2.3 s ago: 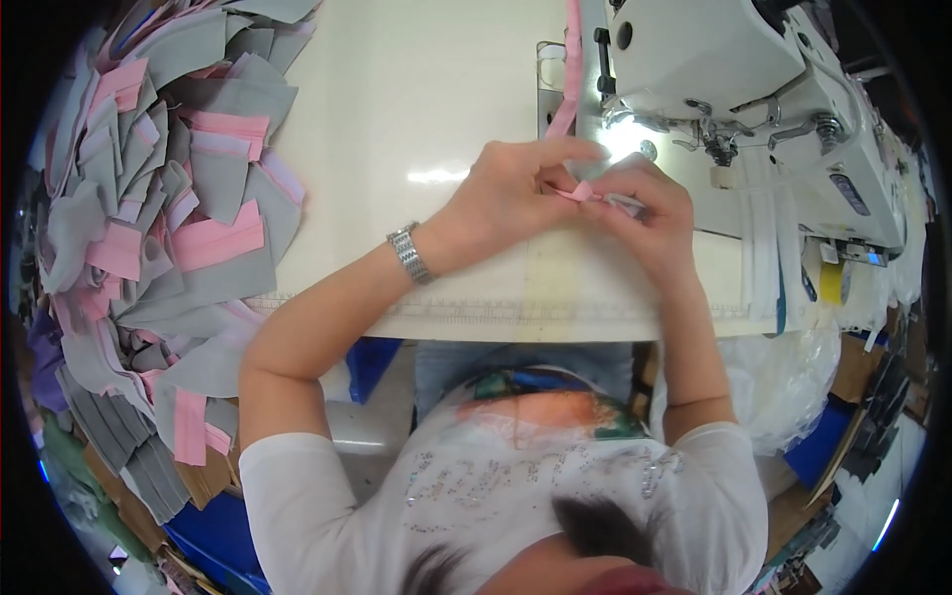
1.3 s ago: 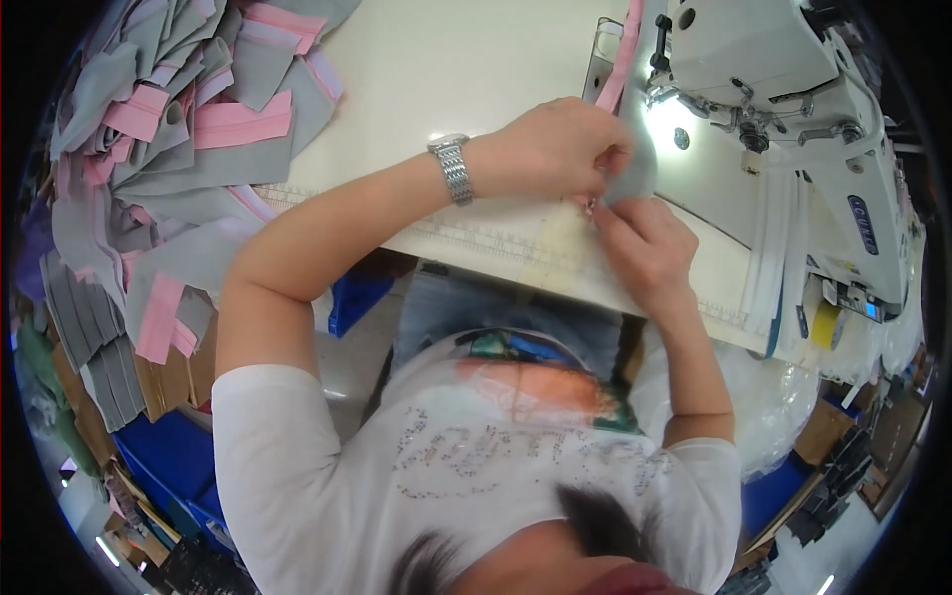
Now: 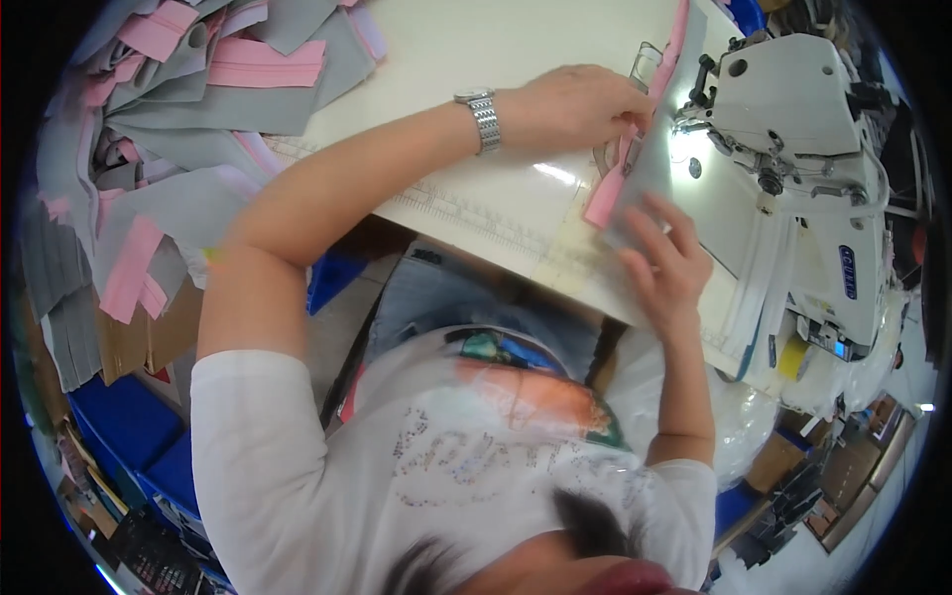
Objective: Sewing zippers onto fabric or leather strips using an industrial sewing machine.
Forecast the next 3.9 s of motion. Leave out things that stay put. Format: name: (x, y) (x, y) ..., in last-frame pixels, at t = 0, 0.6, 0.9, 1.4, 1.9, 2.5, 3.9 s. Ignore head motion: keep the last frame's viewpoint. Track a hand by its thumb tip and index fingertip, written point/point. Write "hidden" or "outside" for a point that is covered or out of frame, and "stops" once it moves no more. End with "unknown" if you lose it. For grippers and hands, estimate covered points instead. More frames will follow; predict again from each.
metal zipper slider: hidden hidden hidden hidden (622, 183) (650, 206) (634, 219)
left hand: (627, 132)/(639, 124) (659, 61)/(663, 61) (675, 66)/(683, 68) (685, 65)/(696, 69) (666, 45)/(685, 46) (609, 171)/(620, 170) (613, 167)/(635, 183)
right hand: (615, 250)/(630, 220) (639, 215)/(654, 218) (637, 190)/(670, 188) (658, 200)/(661, 185) (635, 202)/(637, 181) (640, 199)/(651, 203) (634, 237)/(646, 232)

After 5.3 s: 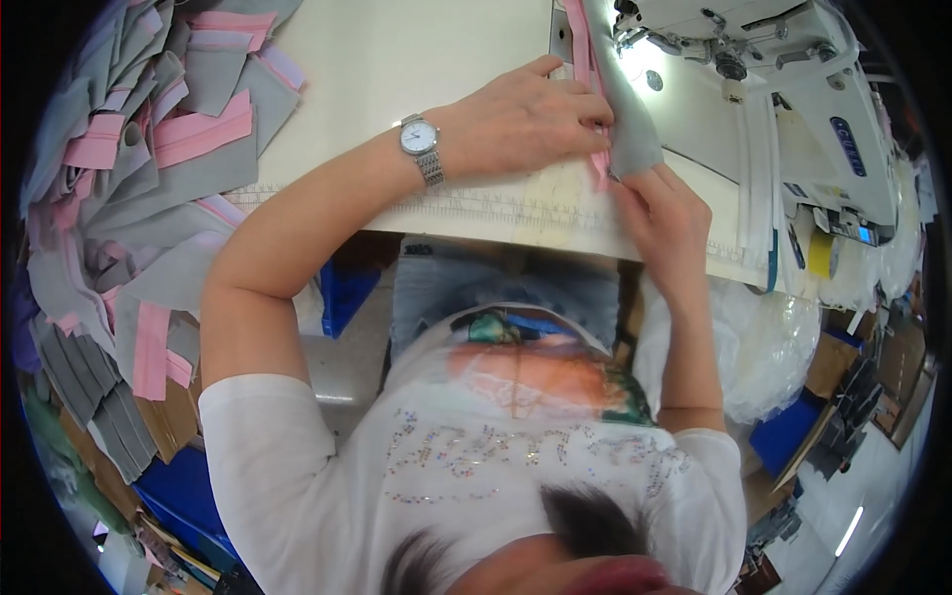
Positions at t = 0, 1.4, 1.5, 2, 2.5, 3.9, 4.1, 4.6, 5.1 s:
grey fabric strip with pink zipper: (597, 52) (589, 38) (583, 25) (575, 14) (587, 29) (587, 11) (588, 12) (590, 14) (593, 20)
metal zipper slider: hidden hidden hidden (611, 90) (627, 121) hidden hidden hidden hidden
left hand: (572, 141)/(598, 140) (639, 156)/(635, 144) (629, 140)/(629, 132) (592, 81)/(615, 86) (611, 128)/(619, 118) (604, 101)/(604, 97) (604, 98)/(608, 85) (589, 71)/(603, 56) (581, 77)/(597, 60)
right hand: (624, 192)/(633, 193) (628, 166)/(639, 160) (617, 161)/(623, 152) (618, 105)/(617, 71) (627, 138)/(628, 112) (617, 103)/(624, 87) (615, 106)/(625, 88) (630, 192)/(608, 158) (647, 146)/(630, 109)

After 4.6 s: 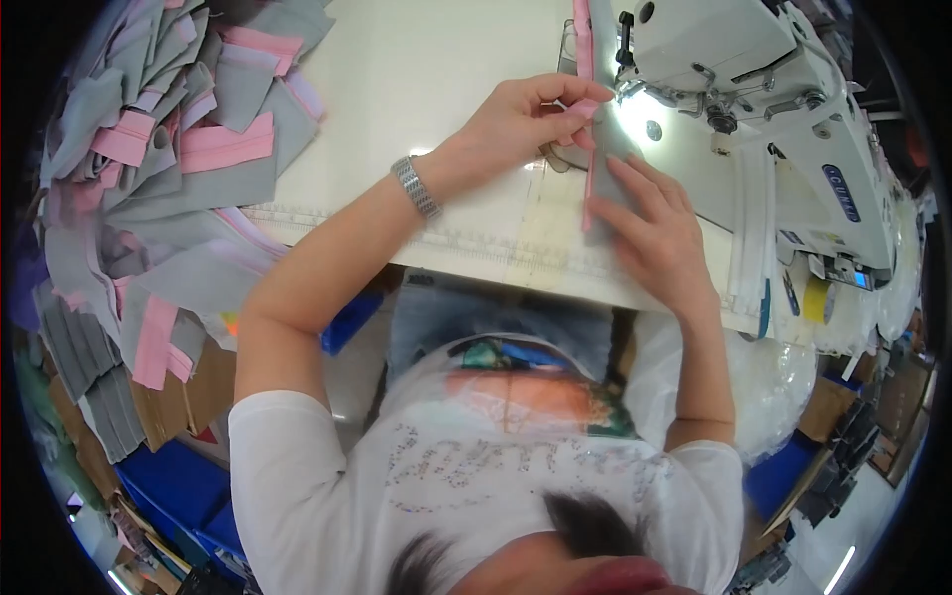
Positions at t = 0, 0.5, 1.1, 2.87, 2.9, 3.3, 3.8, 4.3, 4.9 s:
grey fabric strip with pink zipper: (593, 62) (596, 69) (596, 70) (596, 72) (596, 72) (594, 74) (596, 79) (594, 87) (595, 87)
left hand: (588, 120)/(604, 105) (580, 126)/(597, 109) (579, 131)/(596, 112) (579, 155)/(600, 146) (579, 156)/(600, 147) (576, 159)/(602, 144) (580, 159)/(592, 151) (579, 155)/(592, 147) (582, 156)/(597, 144)
right hand: (624, 238)/(603, 205) (641, 195)/(626, 158) (622, 180)/(621, 158) (601, 171)/(607, 177) (600, 171)/(607, 178) (606, 165)/(605, 170) (603, 167)/(603, 172) (596, 176)/(598, 173) (604, 164)/(606, 159)

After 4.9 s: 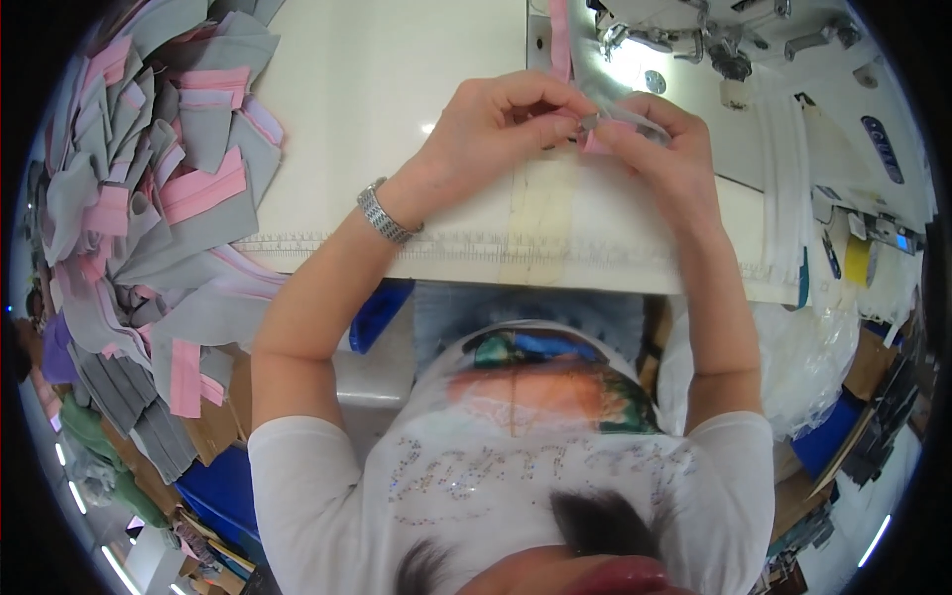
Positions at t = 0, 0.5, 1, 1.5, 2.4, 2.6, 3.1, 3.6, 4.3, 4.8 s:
grey fabric strip with pink zipper: (571, 45) (562, 26) (566, 23) (566, 18) (558, 39) stops
metal zipper slider: (586, 125) (599, 133) hidden hidden hidden (625, 162) (666, 155) (648, 159) (629, 145) (627, 145)
left hand: (568, 128)/(585, 111) (576, 142)/(589, 120) (573, 157)/(598, 151) (604, 176)/(614, 168) (596, 167)/(607, 148) (601, 157)/(593, 128) (599, 167)/(586, 136) (599, 168)/(581, 140) (599, 148)/(594, 146) (602, 148)/(596, 142)
right hand: (597, 133)/(602, 125) (606, 166)/(620, 146) (612, 170)/(631, 157) (651, 180)/(667, 177) (616, 187)/(624, 145) (615, 179)/(620, 148) (666, 165)/(658, 132) (655, 159)/(650, 132) (633, 153)/(637, 131) (632, 152)/(638, 133)

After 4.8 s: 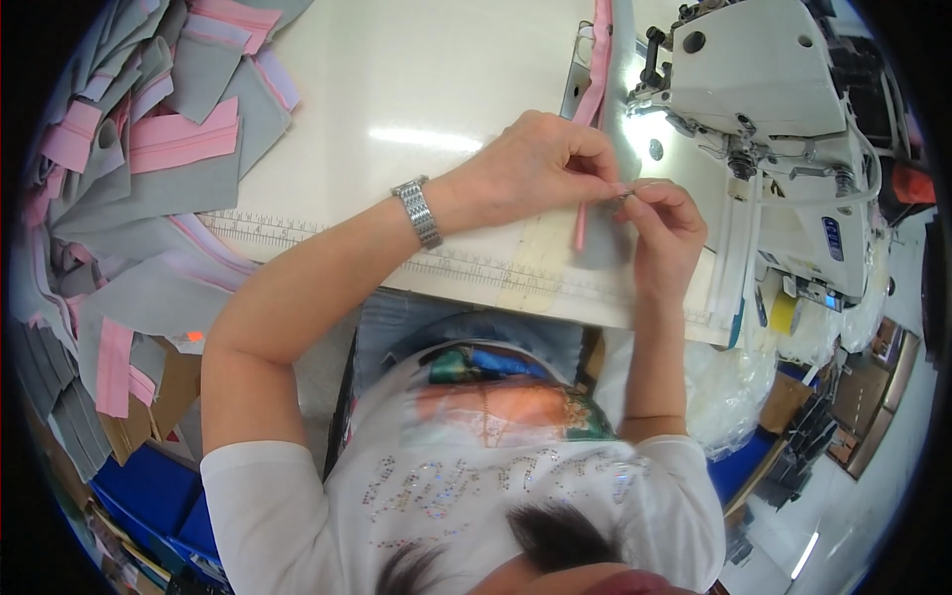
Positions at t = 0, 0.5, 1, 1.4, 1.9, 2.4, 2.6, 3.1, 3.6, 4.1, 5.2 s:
metal zipper slider: (625, 198) (614, 198) (610, 156) (609, 167) (595, 182) (591, 185) stops
left hand: (610, 198)/(602, 191) (610, 198)/(603, 193) (606, 142)/(624, 139) (602, 153)/(616, 143) (592, 172)/(610, 170) (593, 173)/(610, 171) (591, 171)/(607, 169) (595, 171)/(607, 170) (593, 174)/(608, 172) (585, 172)/(603, 171) (586, 182)/(606, 179)
right hand: (628, 204)/(637, 190) (617, 206)/(625, 195) (603, 263)/(592, 226) (624, 202)/(624, 179) (599, 195)/(621, 173) (594, 197)/(621, 179) (597, 191)/(624, 174) (610, 196)/(624, 177) (610, 191)/(627, 172) (594, 198)/(615, 170) (612, 194)/(633, 171)

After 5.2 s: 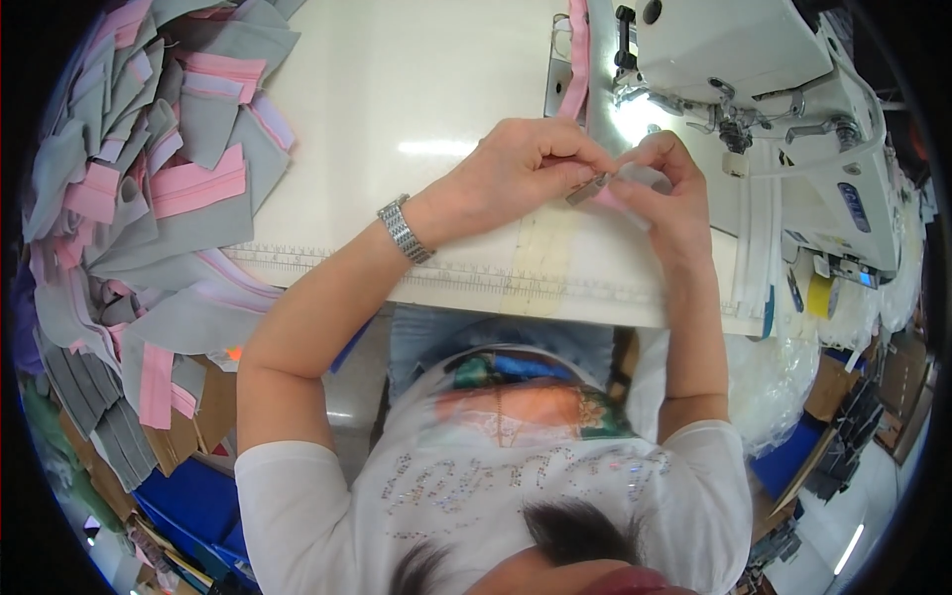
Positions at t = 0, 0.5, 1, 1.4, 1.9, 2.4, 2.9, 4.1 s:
left hand: (582, 178)/(604, 172) (588, 179)/(608, 167) (584, 187)/(597, 165) (582, 173)/(602, 155) (576, 185)/(596, 175) (574, 184)/(599, 163) (572, 188)/(593, 163) (581, 201)/(585, 172)
right hand: (612, 187)/(634, 160) (616, 185)/(641, 160) (607, 180)/(612, 139) (610, 183)/(605, 178) (606, 199)/(602, 190) (607, 186)/(603, 181) (597, 188)/(603, 168) (597, 215)/(603, 189)

